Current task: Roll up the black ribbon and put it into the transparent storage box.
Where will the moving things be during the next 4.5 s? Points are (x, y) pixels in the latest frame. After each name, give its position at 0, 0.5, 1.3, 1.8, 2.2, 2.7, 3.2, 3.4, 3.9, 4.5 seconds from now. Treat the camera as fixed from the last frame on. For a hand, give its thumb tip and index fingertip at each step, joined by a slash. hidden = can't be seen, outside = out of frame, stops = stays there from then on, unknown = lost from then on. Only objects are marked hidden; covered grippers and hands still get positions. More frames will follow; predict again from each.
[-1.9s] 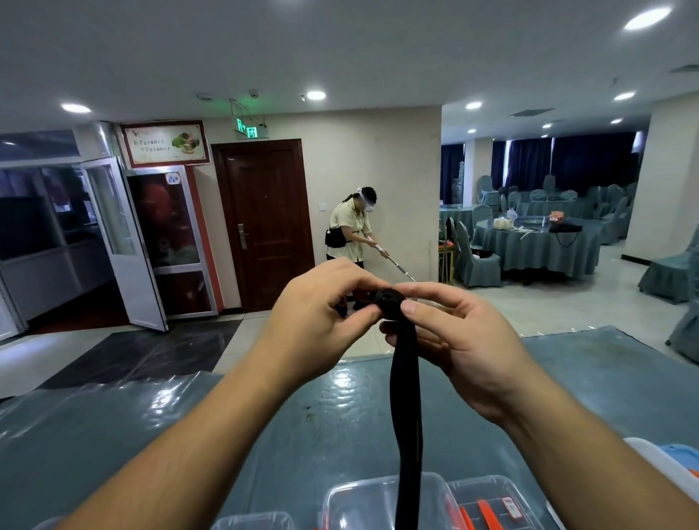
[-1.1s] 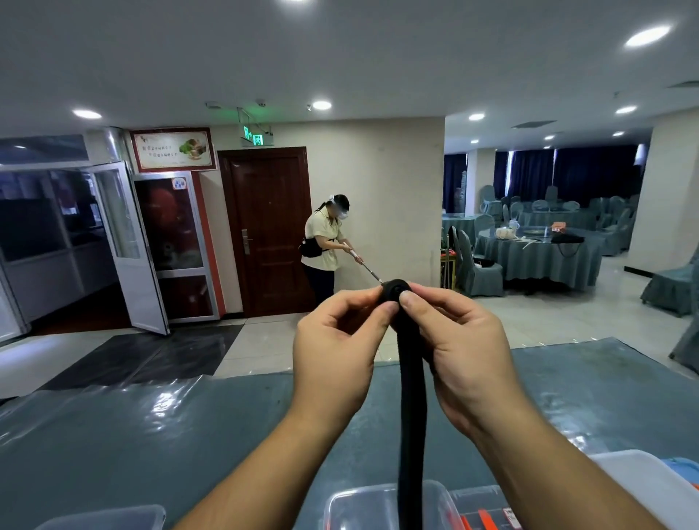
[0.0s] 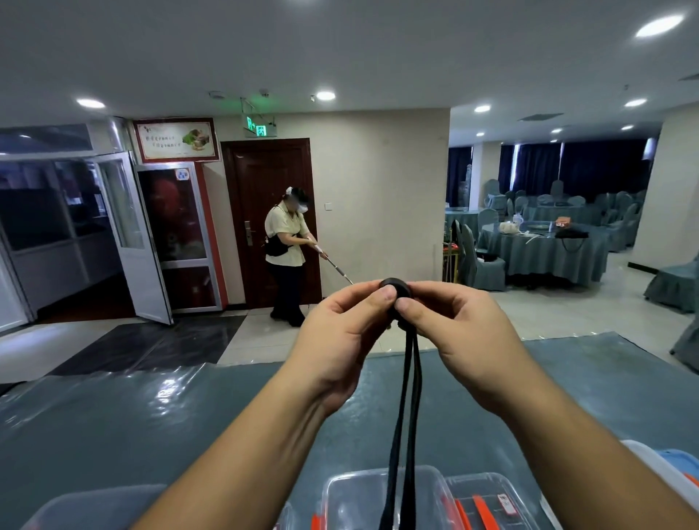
black ribbon: (398, 297) (393, 309) (395, 291) (395, 298) (398, 292) (395, 286) (388, 295) (390, 292) (389, 284) (387, 279)
left hand: (389, 294)/(396, 286) (385, 303)/(388, 292) (392, 299)/(395, 285) (384, 293)/(392, 289) (384, 295)/(394, 282) (384, 292)/(393, 277) (380, 292)/(393, 280) (382, 284)/(395, 278) (380, 280)/(390, 267) (373, 274)/(384, 267)
right hand: (399, 301)/(389, 283) (392, 314)/(390, 293) (396, 302)/(397, 269) (402, 305)/(401, 279) (410, 301)/(410, 268) (403, 295)/(404, 261) (401, 300)/(397, 271) (399, 296)/(398, 269) (402, 289)/(401, 257) (401, 286)/(398, 251)

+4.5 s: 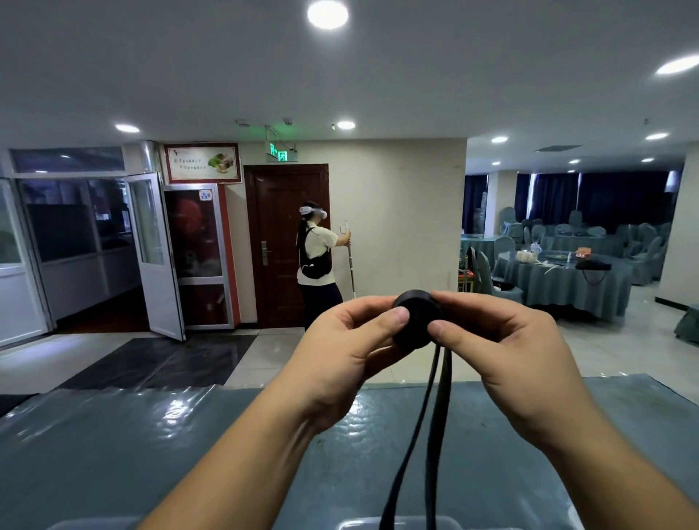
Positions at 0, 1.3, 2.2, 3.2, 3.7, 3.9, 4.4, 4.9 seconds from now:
black ribbon: (417, 320) (423, 329) (427, 324) (427, 337) (427, 329) (434, 319) (433, 328) (435, 340)
left hand: (403, 315)/(413, 306) (409, 322)/(419, 316) (412, 321)/(422, 312) (418, 319)/(428, 312) (415, 316)/(423, 310) (418, 313)/(429, 307) (419, 316)/(427, 307) (424, 335)/(429, 317)
right hand: (432, 329)/(430, 292) (438, 334)/(441, 294) (437, 323)/(439, 297) (441, 333)/(437, 293) (450, 334)/(445, 295) (450, 323)/(453, 288) (453, 328)/(449, 296) (448, 331)/(446, 300)

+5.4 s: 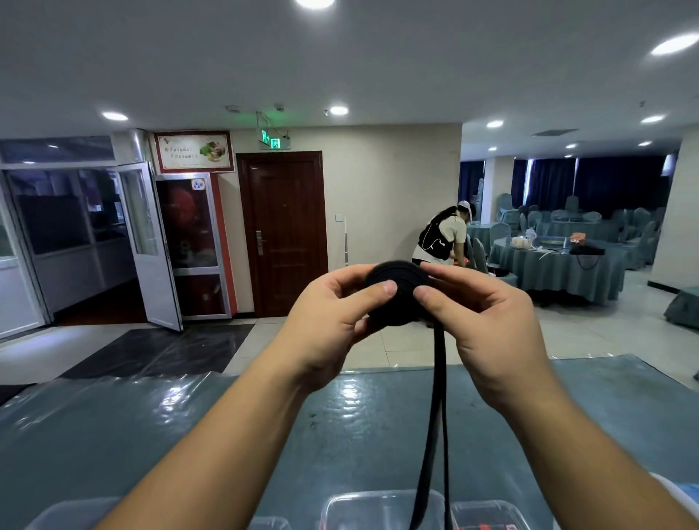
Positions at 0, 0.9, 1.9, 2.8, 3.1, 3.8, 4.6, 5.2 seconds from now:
black ribbon: (403, 295) (405, 304) (402, 304) (407, 303) (408, 302) (405, 307) (407, 310) (408, 318)
left hand: (390, 290)/(396, 278) (391, 309)/(387, 287) (389, 296)/(393, 283) (401, 302)/(399, 284) (399, 303)/(399, 283) (395, 293)/(401, 289) (395, 309)/(399, 291) (403, 317)/(400, 264)
right hand: (418, 292)/(419, 264) (420, 296)/(423, 264) (423, 293)/(419, 267) (425, 288)/(425, 263) (429, 289)/(428, 263) (429, 292)/(425, 270) stops

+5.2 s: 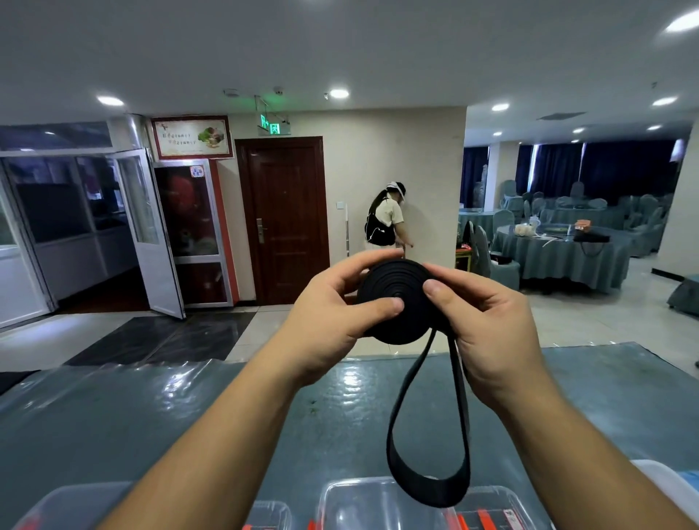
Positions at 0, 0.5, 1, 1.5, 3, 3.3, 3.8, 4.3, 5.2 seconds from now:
black ribbon: (405, 305) (404, 293) (401, 306) (400, 308) (403, 307) (408, 316) (418, 326) (427, 340) (416, 476)
left hand: (400, 304)/(397, 248) (396, 284)/(392, 249) (399, 297)/(386, 265) (400, 298)/(396, 260) (409, 299)/(403, 261) (411, 322)/(410, 277) (415, 322)/(407, 291) (418, 337)/(402, 313) (390, 453)/(389, 462)
right hand: (431, 280)/(428, 257) (435, 280)/(430, 258) (428, 290)/(422, 262) (431, 292)/(419, 269) (432, 285)/(422, 270) (434, 288)/(422, 279) (445, 295)/(431, 292) (470, 338)/(456, 323) (436, 480)/(434, 461)

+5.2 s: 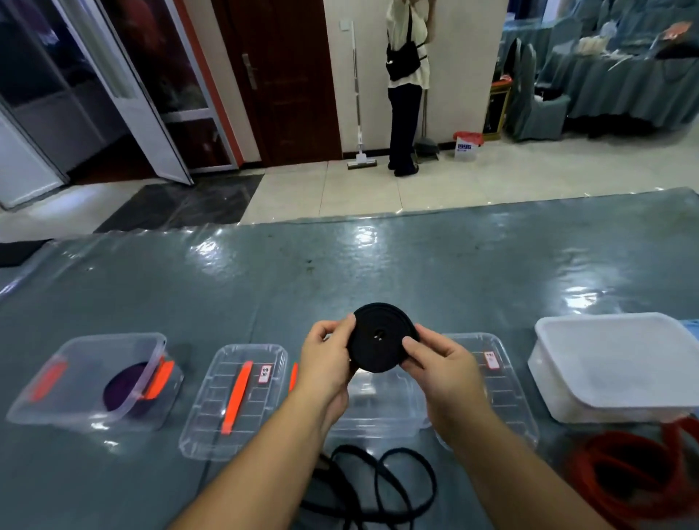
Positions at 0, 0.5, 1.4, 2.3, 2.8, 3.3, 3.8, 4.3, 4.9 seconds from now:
black ribbon: (382, 338) (365, 373) (368, 387) (365, 380) (361, 391) stops
black ribbon: (369, 492) (369, 492) (369, 492) (369, 492) (369, 492) (369, 492) (356, 511) (336, 516) (322, 418)
left hand: (355, 317)/(352, 326) (344, 363)/(347, 362) (352, 383)/(350, 381) (351, 388)/(351, 389) (350, 394)/(360, 389) (339, 514)/(344, 508) (339, 520)/(344, 499) (329, 411)/(333, 399) (303, 300)/(310, 287)
right hand: (403, 341)/(403, 324) (383, 369)/(379, 367) (382, 387)/(380, 383) (389, 384)/(386, 388) (379, 388)/(371, 394) (382, 509)/(381, 518) (373, 507)/(374, 506) (363, 411)/(355, 414) (351, 266)/(306, 293)

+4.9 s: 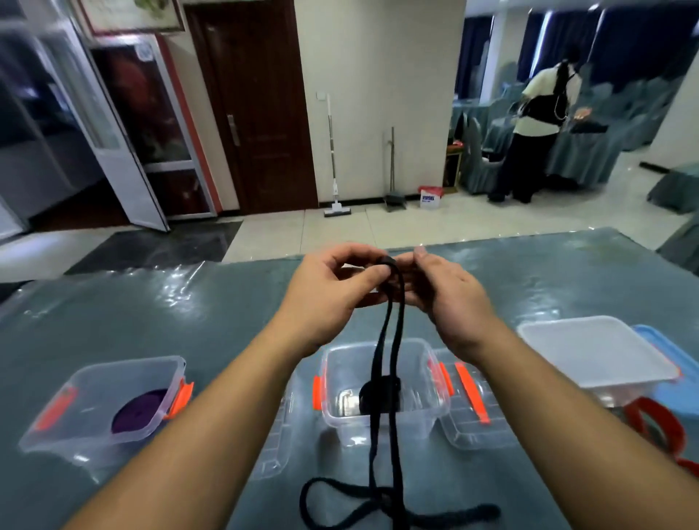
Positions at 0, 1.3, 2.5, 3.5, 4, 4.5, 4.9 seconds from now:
black ribbon: (391, 366) (414, 199) (403, 178) (398, 164) (405, 185) (413, 190) (404, 153)
left hand: (380, 273)/(384, 265) (379, 80)/(384, 57) (376, 141)/(387, 118) (383, 148)/(380, 142) (383, 169)/(397, 156) (394, 159)/(400, 149) (392, 149)/(397, 144)
right hand: (413, 249)/(384, 267) (406, 110)/(387, 136) (402, 134)/(381, 130) (392, 140)/(400, 114) (397, 167)/(403, 145) (393, 162)/(388, 135) (406, 150)/(407, 111)

